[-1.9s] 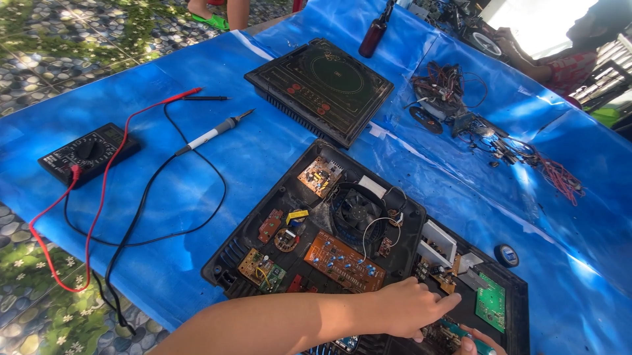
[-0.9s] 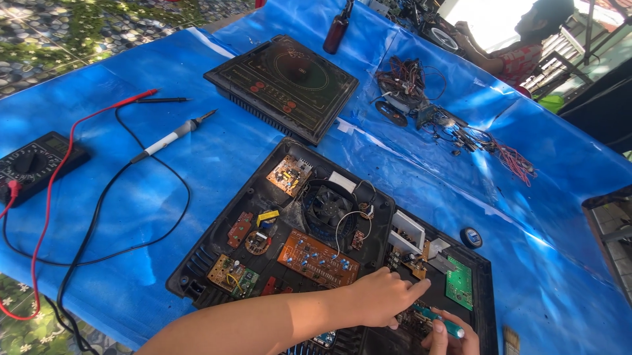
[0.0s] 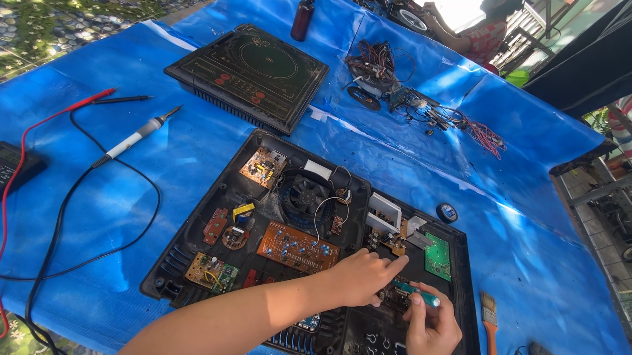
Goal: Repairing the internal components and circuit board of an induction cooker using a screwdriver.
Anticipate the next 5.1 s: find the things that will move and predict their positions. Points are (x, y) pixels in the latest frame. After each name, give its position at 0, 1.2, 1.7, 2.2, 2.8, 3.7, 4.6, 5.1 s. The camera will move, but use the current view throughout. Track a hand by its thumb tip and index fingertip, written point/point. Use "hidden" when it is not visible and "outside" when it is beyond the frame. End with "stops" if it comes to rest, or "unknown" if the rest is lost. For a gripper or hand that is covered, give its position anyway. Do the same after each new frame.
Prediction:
right hand: (416, 293)/(419, 286) (417, 296)/(419, 288) (417, 295)/(418, 288) (418, 295)/(418, 288) (423, 294)/(431, 285) (432, 297)/(439, 278) (427, 296)/(437, 286) (427, 295)/(438, 288)

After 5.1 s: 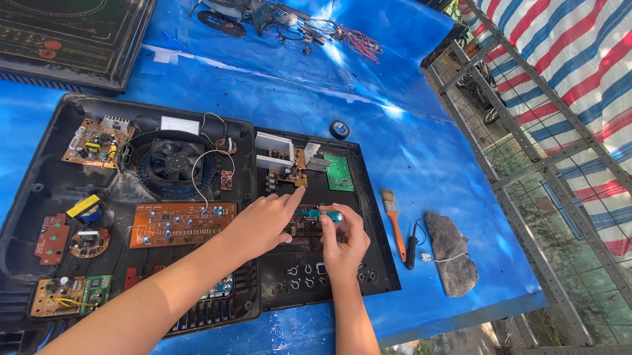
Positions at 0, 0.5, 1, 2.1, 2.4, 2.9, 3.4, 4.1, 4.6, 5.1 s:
teal-handled screwdriver: (320, 214) (319, 213) (320, 213) (317, 214) (319, 210) (322, 211) (320, 211) (310, 194) stops
right hand: (326, 214)/(334, 204) (326, 214)/(334, 204) (326, 215)/(333, 203) (326, 215)/(333, 201) (330, 213)/(336, 199) (332, 213)/(339, 199) (326, 211)/(334, 200) (309, 196)/(308, 187) stops

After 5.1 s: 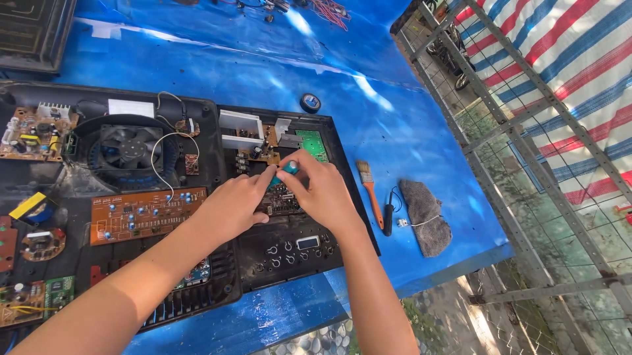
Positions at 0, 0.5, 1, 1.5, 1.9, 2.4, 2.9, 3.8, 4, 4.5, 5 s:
left hand: (262, 221)/(270, 172) (262, 222)/(270, 173) (264, 222)/(271, 172) (262, 222)/(268, 167) (264, 222)/(271, 167) (264, 220)/(273, 165) (263, 221)/(273, 163) (264, 221)/(274, 157) stops
right hand: (282, 174)/(280, 168) (291, 186)/(290, 183) (281, 172)/(288, 178) (278, 172)/(285, 174) (280, 176)/(287, 176) (287, 182)/(288, 177) (285, 166)/(289, 168) (281, 168)/(288, 171) (278, 163)/(288, 167) (276, 160)/(287, 164) (277, 155)/(291, 165)

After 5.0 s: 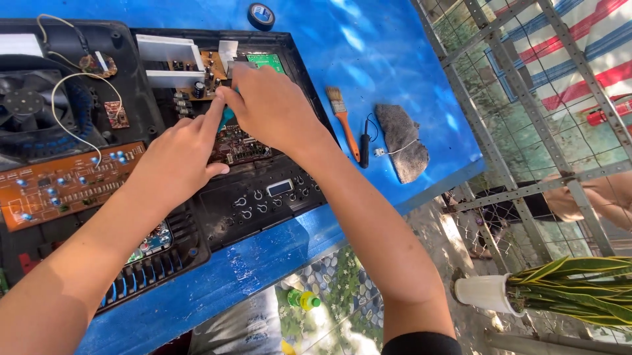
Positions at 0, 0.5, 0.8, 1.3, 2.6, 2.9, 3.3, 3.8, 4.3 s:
teal-handled screwdriver: (228, 113) (230, 107) (224, 110) (225, 101) (222, 106) (215, 110) (214, 108) (211, 122) (215, 115)
left hand: (224, 173)/(223, 95) (223, 174)/(217, 100) (223, 169)/(209, 95) (222, 170)/(203, 92) (223, 172)/(204, 93) (222, 171)/(206, 96) stops
right hand: (222, 91)/(242, 102) (223, 89)/(244, 95) (221, 84)/(238, 92) (224, 71)/(242, 87) (220, 71)/(239, 98) (213, 73)/(235, 100) (204, 90)/(227, 99) (207, 103)/(227, 107) (213, 105)/(221, 105)

